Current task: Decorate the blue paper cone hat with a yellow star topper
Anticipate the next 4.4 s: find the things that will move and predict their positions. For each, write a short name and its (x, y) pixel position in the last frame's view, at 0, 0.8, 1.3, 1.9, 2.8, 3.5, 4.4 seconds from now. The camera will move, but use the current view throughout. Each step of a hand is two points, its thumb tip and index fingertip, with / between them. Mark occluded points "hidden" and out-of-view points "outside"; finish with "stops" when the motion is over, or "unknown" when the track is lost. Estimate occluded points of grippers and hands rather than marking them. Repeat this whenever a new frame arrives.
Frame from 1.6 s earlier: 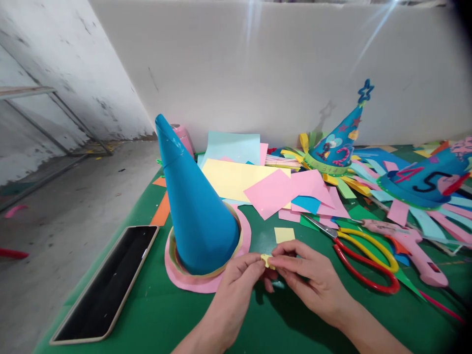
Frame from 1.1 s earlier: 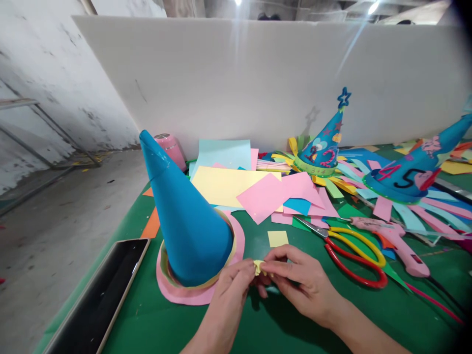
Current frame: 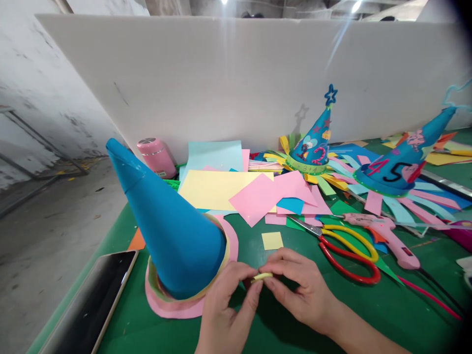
small yellow paper star cutout: (263, 276) (261, 280) (260, 280) (249, 268) stops
left hand: (260, 284)/(263, 280) (260, 282)/(260, 292) (257, 278)/(258, 290) (250, 274)/(254, 274) (247, 269)/(252, 267) (254, 270)/(253, 273) (255, 275)/(257, 279)
right hand: (269, 282)/(257, 277) (266, 281)/(258, 289) (264, 278)/(261, 284) (261, 285)/(248, 261) (261, 271)/(254, 271) (257, 273)/(257, 286) (259, 270)/(252, 276)

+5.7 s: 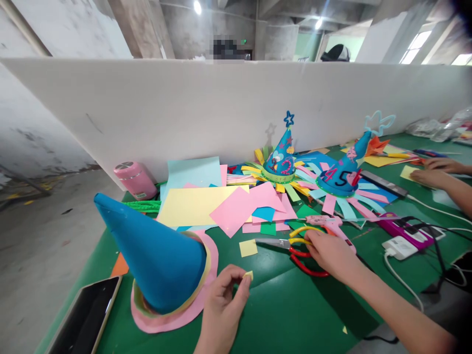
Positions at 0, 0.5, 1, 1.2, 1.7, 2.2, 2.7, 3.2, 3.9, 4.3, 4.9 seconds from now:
small yellow paper star cutout: (249, 275) (239, 262) (232, 267) (233, 268) (235, 269) (236, 268) (236, 267) (241, 269) (247, 269) stops
red and yellow handled scissors: (298, 248) (292, 273) (280, 283) (279, 283) (278, 283) (277, 283) (276, 283) (289, 265) (296, 257) stops
left hand: (251, 276)/(250, 285) (238, 258)/(239, 266) (233, 270)/(234, 269) (233, 271)/(234, 270) (236, 273)/(235, 270) (237, 273)/(236, 270) (237, 272)/(238, 270) (241, 269)/(245, 271) (245, 270)/(252, 275) (240, 276)/(251, 274) (243, 277)/(248, 283)
right hand: (312, 244)/(307, 243) (298, 289)/(284, 258) (287, 312)/(279, 276) (283, 315)/(277, 279) (280, 308)/(277, 281) (279, 306)/(277, 287) (279, 309)/(280, 295) (289, 278)/(285, 260) (255, 276)/(247, 266) (251, 276)/(240, 273) (249, 267)/(252, 286)

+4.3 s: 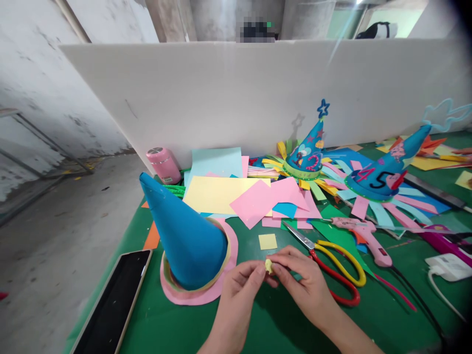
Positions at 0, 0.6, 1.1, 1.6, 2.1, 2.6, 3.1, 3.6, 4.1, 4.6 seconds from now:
small yellow paper star cutout: (268, 265) (272, 264) (271, 268) (272, 262) (272, 261) (271, 260) (265, 262) (224, 240) (134, 172) (137, 177)
left hand: (265, 266)/(276, 266) (269, 268)/(274, 275) (268, 271)/(271, 287) (267, 277)/(274, 263) (268, 275)/(274, 262) (261, 273)/(272, 264) (256, 257)/(261, 267) (221, 253)/(223, 259) (127, 182)/(136, 187) (135, 184)/(133, 193)
right hand: (276, 268)/(264, 263) (275, 259)/(277, 278) (274, 261)/(277, 276) (275, 256)/(281, 274) (276, 256)/(277, 273) (269, 269)/(270, 271) (270, 262)/(271, 273) (233, 236)/(228, 243) (146, 161)/(137, 171) (149, 167)/(143, 178)

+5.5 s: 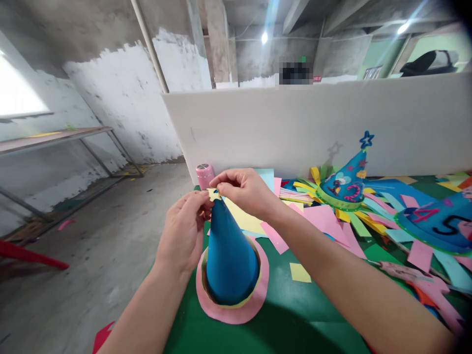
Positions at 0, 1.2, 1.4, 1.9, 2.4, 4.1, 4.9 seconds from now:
small yellow paper star cutout: (214, 194) (215, 196) (215, 196) (216, 195) (222, 193) (234, 189) (232, 194)
pink hot glue gun: (426, 287) (426, 287) (426, 287) (426, 287) (426, 287) hidden (299, 217)
left hand: (210, 195)/(211, 204) (214, 198)/(212, 203) (212, 199)/(210, 206) (212, 196)/(212, 203) (225, 207)/(230, 185) (226, 204)/(237, 188) (224, 202)/(239, 189)
right hand: (221, 187)/(211, 193) (221, 188)/(209, 193) (221, 189)/(211, 195) (221, 188)/(213, 192) (249, 193)/(241, 194) unknown

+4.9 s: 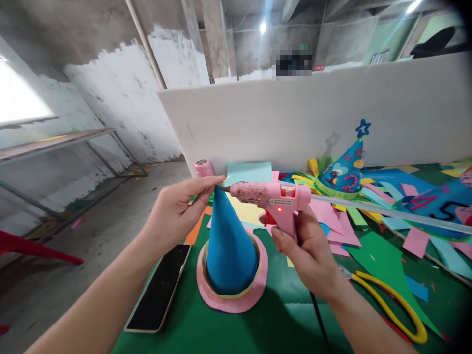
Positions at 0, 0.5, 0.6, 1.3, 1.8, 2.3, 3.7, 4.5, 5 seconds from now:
small yellow paper star cutout: (221, 185) (220, 184) (220, 184) hidden hidden hidden hidden (209, 187) (215, 188)
pink hot glue gun: (279, 202) (276, 198) (276, 197) (271, 199) (275, 199) (274, 200) (270, 195) (308, 206) (349, 212)
left hand: (213, 192)/(227, 180) (210, 191)/(226, 181) (210, 192)/(225, 180) (210, 194)/(227, 181) (209, 193)/(225, 181) (210, 193)/(227, 181) (208, 196)/(228, 181) (210, 211)/(201, 171) (232, 214)/(231, 201)
right hand: (276, 227)/(275, 202) (273, 225)/(273, 201) (272, 225)/(272, 201) (270, 226)/(269, 202) (272, 225)/(272, 204) (271, 225)/(272, 206) (269, 221)/(270, 206) (303, 222)/(308, 218) (337, 226)/(345, 224)

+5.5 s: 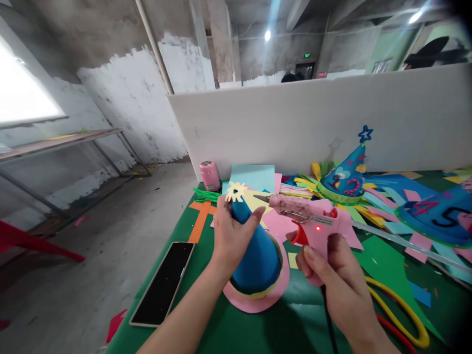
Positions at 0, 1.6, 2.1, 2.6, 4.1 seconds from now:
small yellow paper star cutout: (237, 192) (258, 195) stops
pink hot glue gun: (313, 220) (331, 233) (324, 233) (316, 233) (320, 229)
blue paper cone hat with pink brim: (254, 256) (262, 256) (266, 256) stops
left hand: (260, 207)/(244, 203) (248, 210)/(263, 203) (249, 206)/(264, 201) (248, 205)/(264, 201) (245, 207)/(260, 202)
right hand: (310, 249)/(307, 239) (328, 261)/(323, 247) unknown

